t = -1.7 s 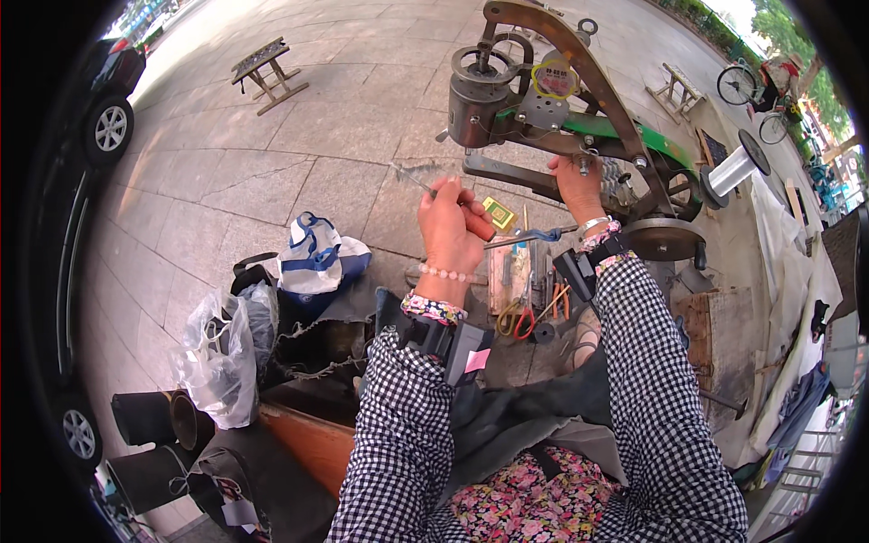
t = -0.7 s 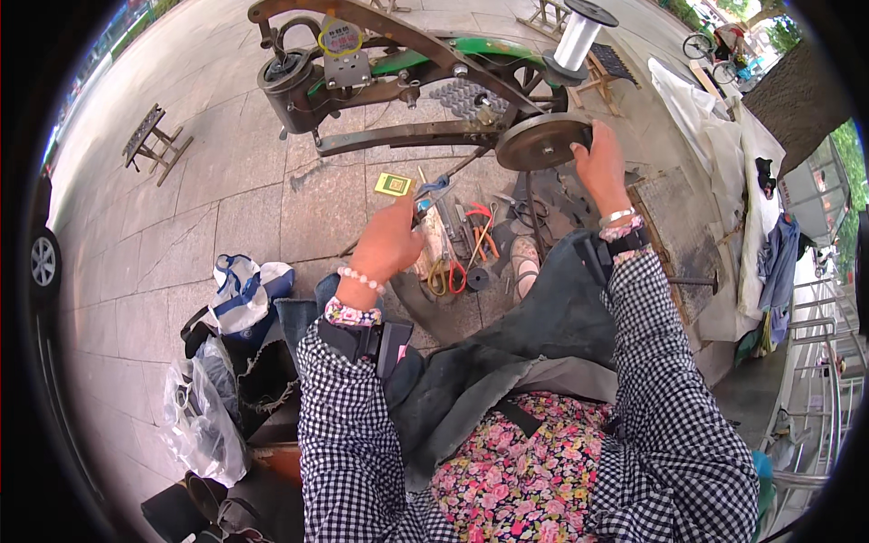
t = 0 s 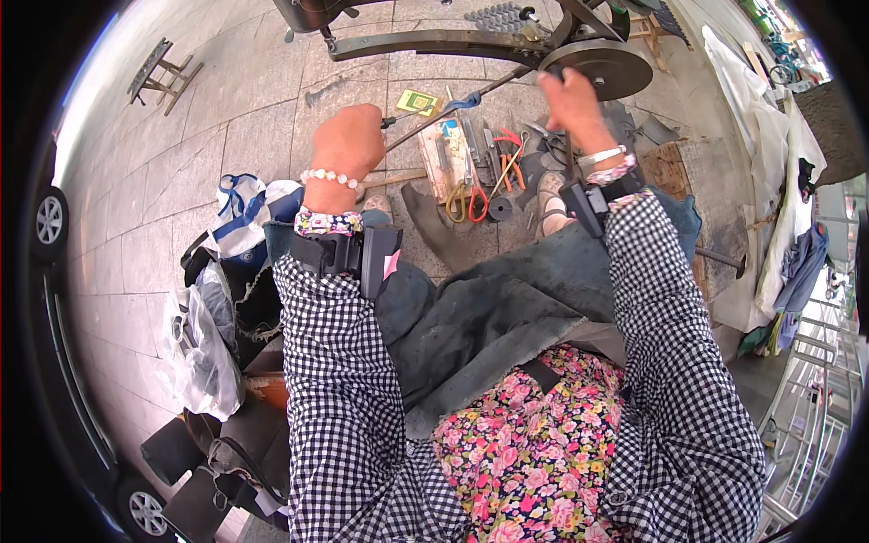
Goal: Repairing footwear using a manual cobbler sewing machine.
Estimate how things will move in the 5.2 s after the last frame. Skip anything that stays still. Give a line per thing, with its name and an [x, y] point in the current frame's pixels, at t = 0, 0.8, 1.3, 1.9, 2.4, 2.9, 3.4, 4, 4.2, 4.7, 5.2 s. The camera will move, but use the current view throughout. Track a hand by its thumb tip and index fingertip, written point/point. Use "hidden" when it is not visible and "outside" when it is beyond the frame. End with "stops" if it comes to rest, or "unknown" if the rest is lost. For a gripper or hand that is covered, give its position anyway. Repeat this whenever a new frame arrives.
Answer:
red-handled screwdriver: [387, 122] [376, 130] [385, 120] [411, 105] hidden hidden hidden [422, 116] hidden hidden hidden
left hand: [367, 133]/[368, 131] [360, 138]/[361, 125] [363, 122]/[365, 112] [394, 127]/[395, 125] [394, 118]/[392, 114] [395, 117]/[395, 116] [390, 128]/[397, 116] [404, 127]/[406, 119] [408, 129]/[412, 125] [432, 118]/[434, 119] [419, 124]/[421, 124]
right hand: [546, 79]/[556, 87] [605, 64]/[606, 78] [554, 76]/[560, 89] [556, 93]/[562, 104] [567, 110]/[574, 117] [629, 96]/[636, 100] [610, 68]/[614, 86] [594, 109]/[602, 112] [558, 111]/[565, 119] [547, 102]/[549, 110] [638, 83]/[638, 97]

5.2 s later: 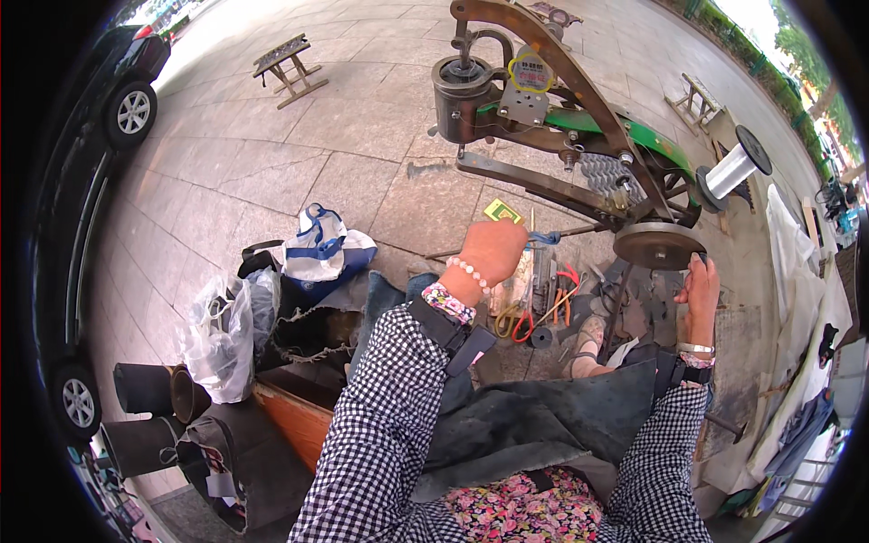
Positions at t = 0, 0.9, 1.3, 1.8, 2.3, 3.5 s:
sewing machine handwheel with crank: [660, 246] [668, 247] [658, 240] [659, 244] [637, 239] [657, 246]
left hand: [510, 245]/[511, 246] [510, 247]/[507, 246] [504, 243]/[501, 243] [504, 247]/[504, 244] [483, 248]/[485, 245] [490, 249]/[495, 246]
right hand: [693, 256]/[690, 269] [669, 272]/[668, 279] [680, 239]/[674, 250] [632, 245]/[628, 251] [608, 262]/[608, 269] [670, 271]/[669, 278]

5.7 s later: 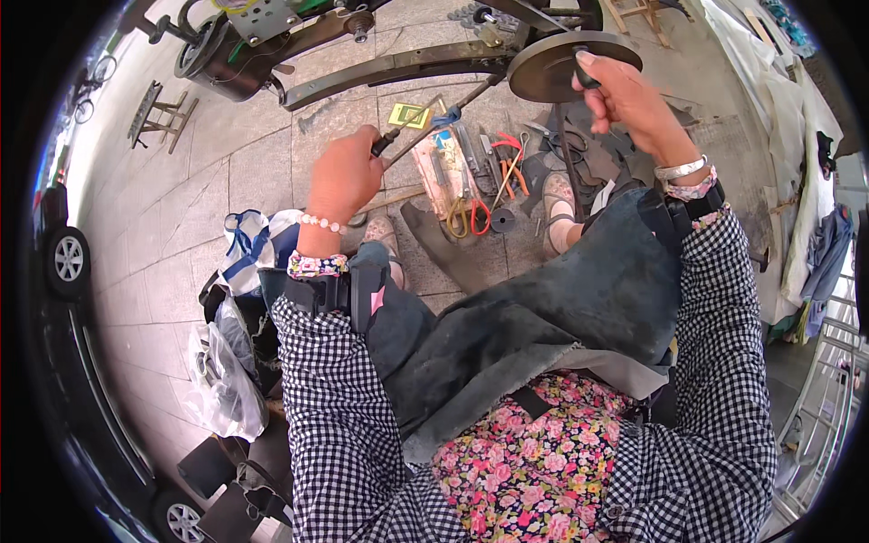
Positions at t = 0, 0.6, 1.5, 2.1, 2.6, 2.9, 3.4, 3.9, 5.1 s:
red-handled screwdriver: [384, 141] [413, 222] [482, 275] [486, 235] stops
sewing machine handwheel with crank: [574, 65] [586, 77] [563, 21] stops
left hand: [378, 150]/[368, 137] [402, 239]/[396, 236] [467, 285]/[467, 279] [481, 170]/[485, 176] [414, 243]/[402, 225] [416, 245]/[406, 235] [496, 197]/[498, 197] [567, 165]/[559, 164] [406, 437]/[402, 420]
right hand: [589, 57]/[593, 90] [517, 80]/[529, 94] [592, 133]/[594, 118] [576, 135]/[576, 116] [596, 152]/[595, 131] [586, 182]/[578, 159] [493, 276]/[471, 254] [367, 385]/[362, 386] [383, 372]/[380, 378]

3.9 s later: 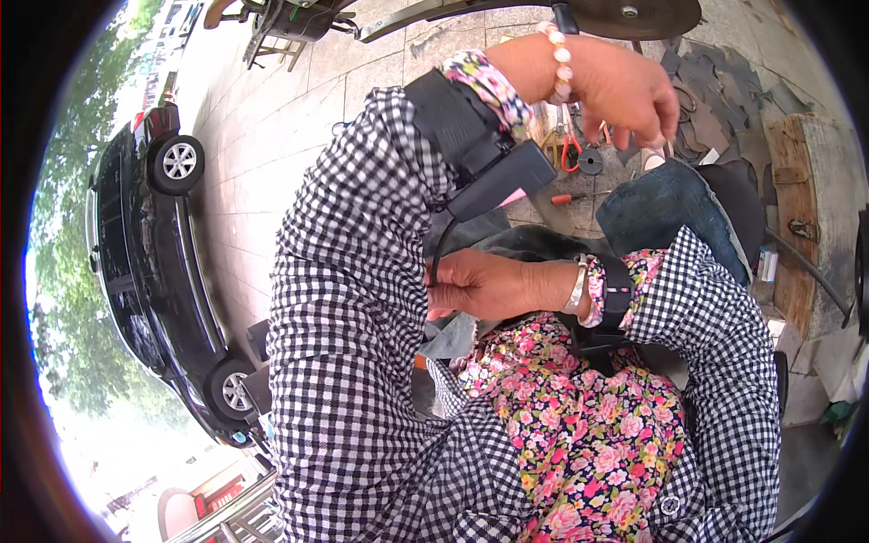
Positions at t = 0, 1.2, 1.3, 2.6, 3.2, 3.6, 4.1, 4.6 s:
left hand: [659, 144]/[656, 140] [460, 362]/[463, 345] [494, 346]/[494, 327] [533, 382]/[537, 368] [528, 404]/[535, 394] [475, 386]/[482, 379] [458, 385]/[462, 382] [590, 119]/[592, 119]
right hand: [422, 308]/[420, 308] [440, 301]/[437, 305] [475, 281]/[472, 284] [655, 149]/[645, 142] [660, 154]/[652, 148] [652, 174]/[647, 170] [658, 207]/[656, 200] [650, 229]/[655, 216]

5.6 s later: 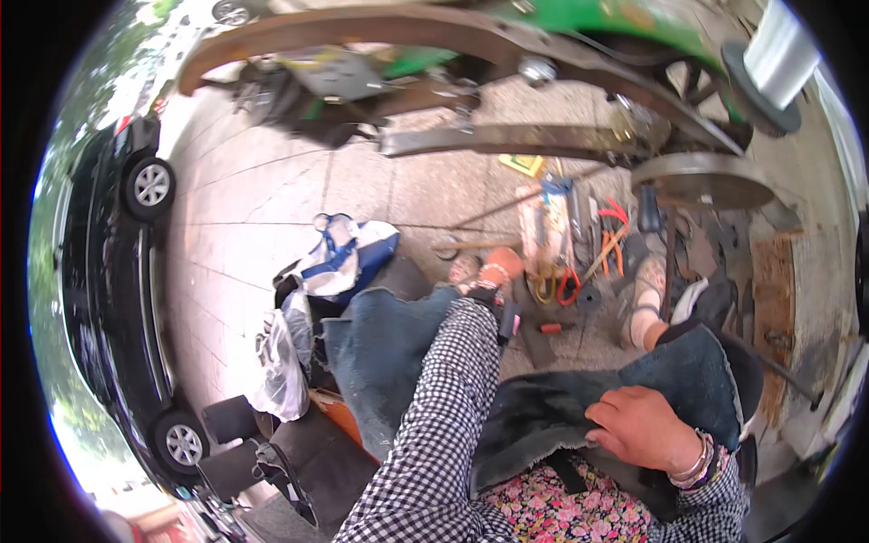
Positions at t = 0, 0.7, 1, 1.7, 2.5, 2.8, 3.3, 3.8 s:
long gray leather piece: [531, 320] [587, 309] [557, 284] [478, 228] [461, 222] [463, 227] [463, 217] [499, 218]
left hand: [519, 269]/[512, 265] [583, 254]/[594, 243] [524, 220]/[544, 221] [460, 190]/[468, 193] [428, 181]/[425, 165] [434, 183]/[427, 155] [454, 196]/[429, 158] [490, 183]/[460, 140]
right hand: [596, 440]/[600, 420] [591, 337]/[591, 290] [576, 275]/[567, 249] [632, 223]/[615, 224] [713, 179]/[707, 192] [721, 188]/[735, 186] [719, 187]/[745, 182] [713, 189]/[742, 180]

